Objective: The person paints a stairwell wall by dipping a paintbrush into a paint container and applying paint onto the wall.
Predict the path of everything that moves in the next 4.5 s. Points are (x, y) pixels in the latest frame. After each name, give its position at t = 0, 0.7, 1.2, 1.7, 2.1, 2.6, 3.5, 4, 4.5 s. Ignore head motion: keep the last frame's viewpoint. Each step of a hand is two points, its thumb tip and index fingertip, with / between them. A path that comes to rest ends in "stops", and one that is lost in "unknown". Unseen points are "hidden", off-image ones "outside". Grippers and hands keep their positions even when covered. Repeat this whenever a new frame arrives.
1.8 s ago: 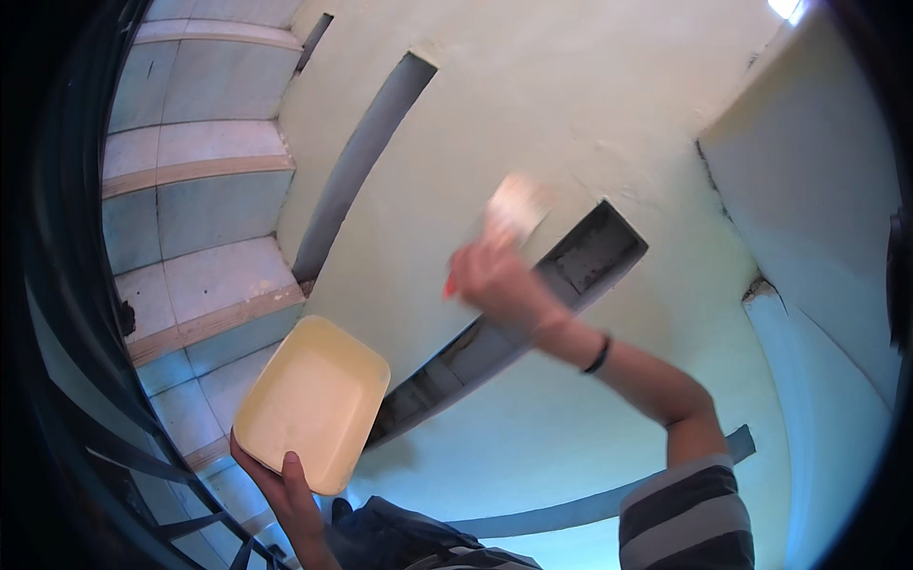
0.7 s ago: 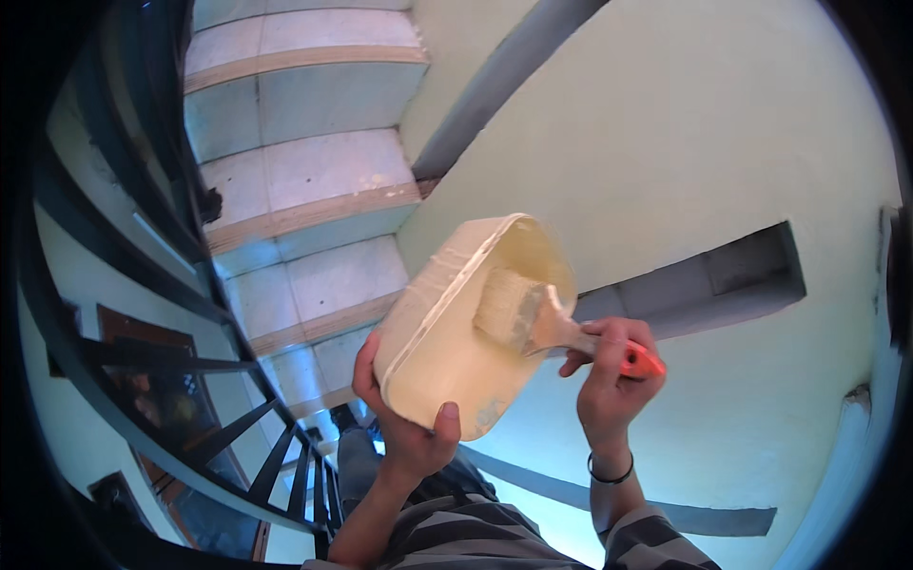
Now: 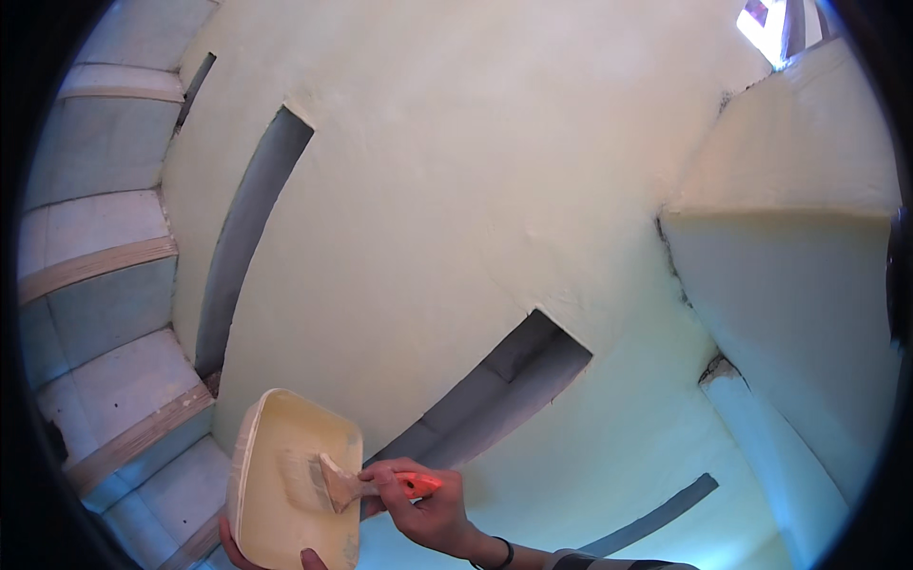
yellow plastic paint container: (292, 484) (283, 460) (311, 470) (318, 485) (332, 500) (339, 495) (356, 485) (320, 453) (330, 463)
paintbrush with orange-tipped handle: (352, 486) (370, 471) (402, 483) (415, 494) (426, 499) (452, 479) (464, 486) (481, 418) (598, 164)
left hand: (311, 547)/(221, 523) (303, 521)/(216, 497) (330, 526)/(241, 497) (342, 540)/(250, 512) (359, 546)/(267, 522) (380, 543)/(282, 525) (392, 534)/(295, 516) (353, 494)/(251, 462) (350, 511)/(250, 476)
right hand: (385, 474)/(371, 473) (407, 477)/(393, 464) (444, 493)/(428, 482) (463, 504)/(443, 493) (473, 515)/(456, 503) (509, 492)/(488, 484) (520, 492)/(498, 480) (558, 425)/(521, 414) (608, 185)/(622, 150)

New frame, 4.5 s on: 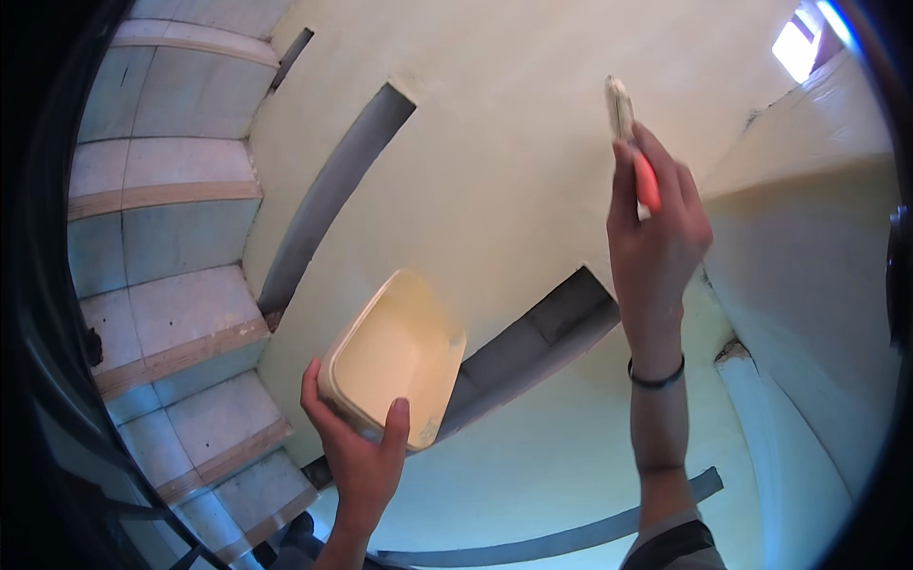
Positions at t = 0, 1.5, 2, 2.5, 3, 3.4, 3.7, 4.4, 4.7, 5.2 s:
yellow plastic paint container: (394, 361) (400, 413) (394, 410) (383, 388) (397, 378) (358, 377) (299, 373) (277, 374) (285, 376) (282, 387)
paintbrush with orange-tipped handle: (628, 142) (573, 232) (678, 151) (671, 147) (671, 100) (494, 241) (620, 71) (609, 229) (593, 257) (601, 313)
left hand: (399, 407)/(316, 365) (401, 464)/(314, 408) (395, 465)/(305, 406) (377, 451)/(294, 389) (384, 437)/(307, 376) (347, 434)/(276, 377) (285, 428)/(223, 385) (264, 435)/(197, 397) (266, 439)/(201, 403) (259, 443)/(209, 406)
right hand: (633, 156)/(645, 135) (560, 250)/(579, 224) (631, 160)/(638, 161) (640, 180)/(652, 173) (655, 128)/(655, 124) (512, 262)/(511, 235) (621, 67)/(629, 93) (605, 218)/(615, 233) (575, 274)/(586, 259) (593, 341)/(606, 323)

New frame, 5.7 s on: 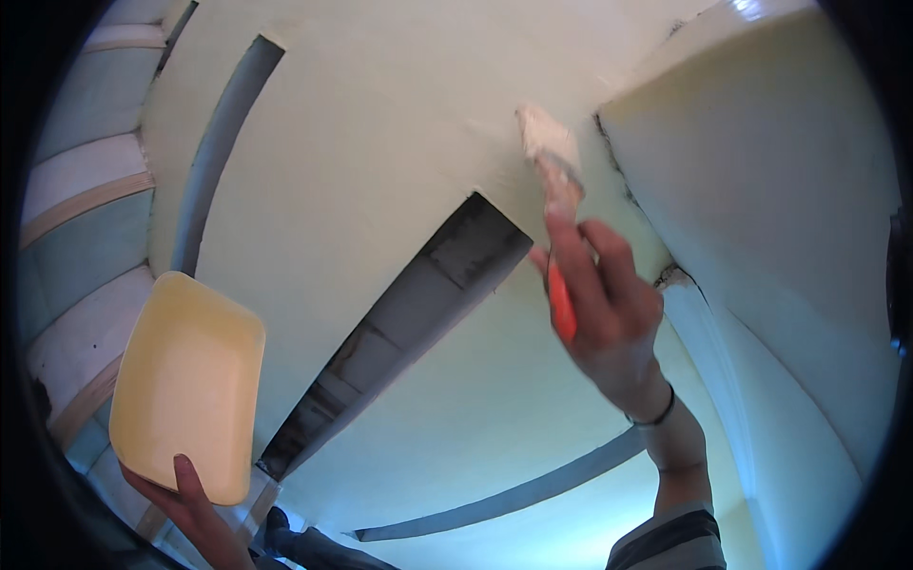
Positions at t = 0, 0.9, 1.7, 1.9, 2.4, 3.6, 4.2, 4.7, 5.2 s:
yellow plastic paint container: (188, 388) (216, 381) (230, 383) (229, 382) (234, 389) (227, 390) (223, 396) (210, 395) (221, 391)
paintbrush with orange-tipped handle: (559, 208) (614, 263) (623, 269) (633, 299) (601, 256) (527, 274) (581, 320) (631, 309) (609, 338)
left hand: (173, 452)/(132, 426) (190, 445)/(147, 417) (199, 439)/(155, 416) (201, 439)/(156, 419) (206, 448)/(161, 420) (208, 453)/(149, 423) (194, 455)/(154, 426) (187, 451)/(147, 426) (194, 448)/(156, 425)
right hand: (549, 267)/(558, 225) (601, 295)/(612, 270) (608, 315)/(627, 294) (613, 337)/(634, 315) (588, 296)/(601, 268) (516, 304)/(532, 284) (566, 354)/(585, 321) (604, 354)/(627, 322) (636, 353)/(630, 341)

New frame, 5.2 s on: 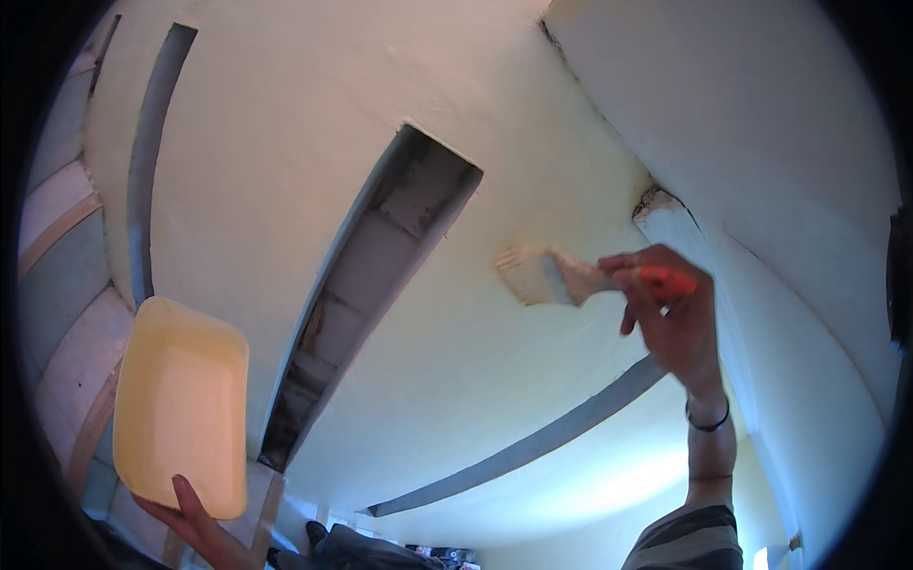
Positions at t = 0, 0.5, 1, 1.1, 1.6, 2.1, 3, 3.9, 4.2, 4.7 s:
yellow plastic paint container: (181, 408) (182, 403) (187, 400) (187, 399) (187, 409) (187, 408) (197, 401) (173, 417) (164, 417) (125, 459)
paintbrush with orange-tipped handle: (585, 278) (519, 367) (638, 247) (599, 267) (601, 246) (559, 271) (623, 271) (429, 55) (300, 197) (348, 88)
right hand: (621, 294)/(611, 279) (528, 400)/(536, 367) (611, 300)/(626, 267) (585, 321)/(597, 288) (578, 306)/(591, 268) (556, 319)/(573, 281) (612, 319)/(626, 286) (461, 76)/(453, 54) (308, 240)/(285, 216) (305, 123)/(310, 117)

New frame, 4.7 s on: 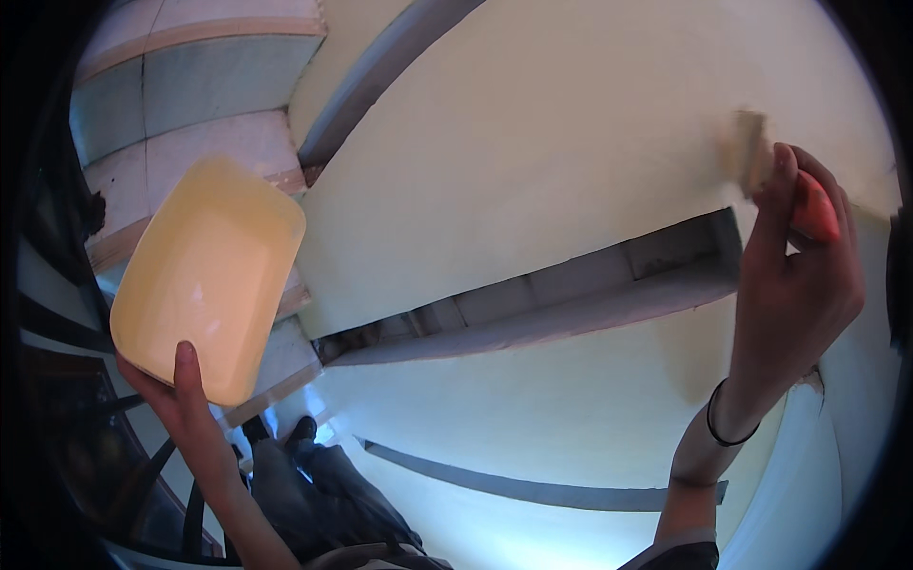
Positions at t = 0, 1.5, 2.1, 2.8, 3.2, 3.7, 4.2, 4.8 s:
yellow plastic paint container: (208, 281) (255, 318) (284, 392) (405, 439) (413, 468) (401, 449) (392, 455) (396, 463)
paintbrush with orange-tipped handle: (776, 175) (424, 372) (440, 417) (464, 464) (456, 492) (447, 479) (448, 464) (456, 461)
left hand: (171, 346)/(129, 317) (223, 360)/(202, 331) (267, 426)/(243, 400) (380, 459)/(369, 451) (395, 474)/(382, 465) (370, 464)/(352, 432) (366, 477)/(334, 444) (376, 488)/(330, 462)
right hand: (727, 162)/(723, 155) (443, 357)/(438, 357) (462, 408)/(449, 409) (482, 459)/(473, 456) (470, 484)/(463, 487) (459, 476)/(449, 470) (471, 463)/(459, 458) (483, 459)/(468, 453)

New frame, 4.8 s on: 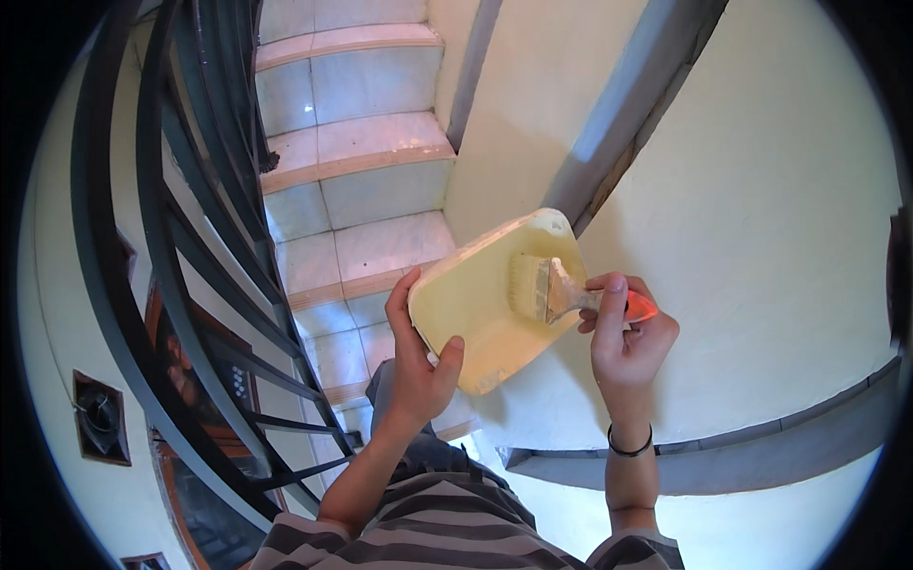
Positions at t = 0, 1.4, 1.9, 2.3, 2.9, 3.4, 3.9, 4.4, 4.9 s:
yellow plastic paint container: (495, 301) (406, 79) outside outside outside (388, 9) (377, 14) (384, 2) outside
paintbrush with orange-tipped handle: (573, 295) (448, 87) outside outside hidden hidden outside hidden outside
left hand: (460, 336)/(412, 275) (397, 98)/(356, 94) outside/(364, 5) outside outside/(355, 11) (374, 19)/(339, 31) (358, 25)/(326, 39) (363, 12)/(334, 26) (351, 7)/(320, 27)
right hand: (609, 281)/(593, 291) (496, 66)/(478, 85) outside outside unknown

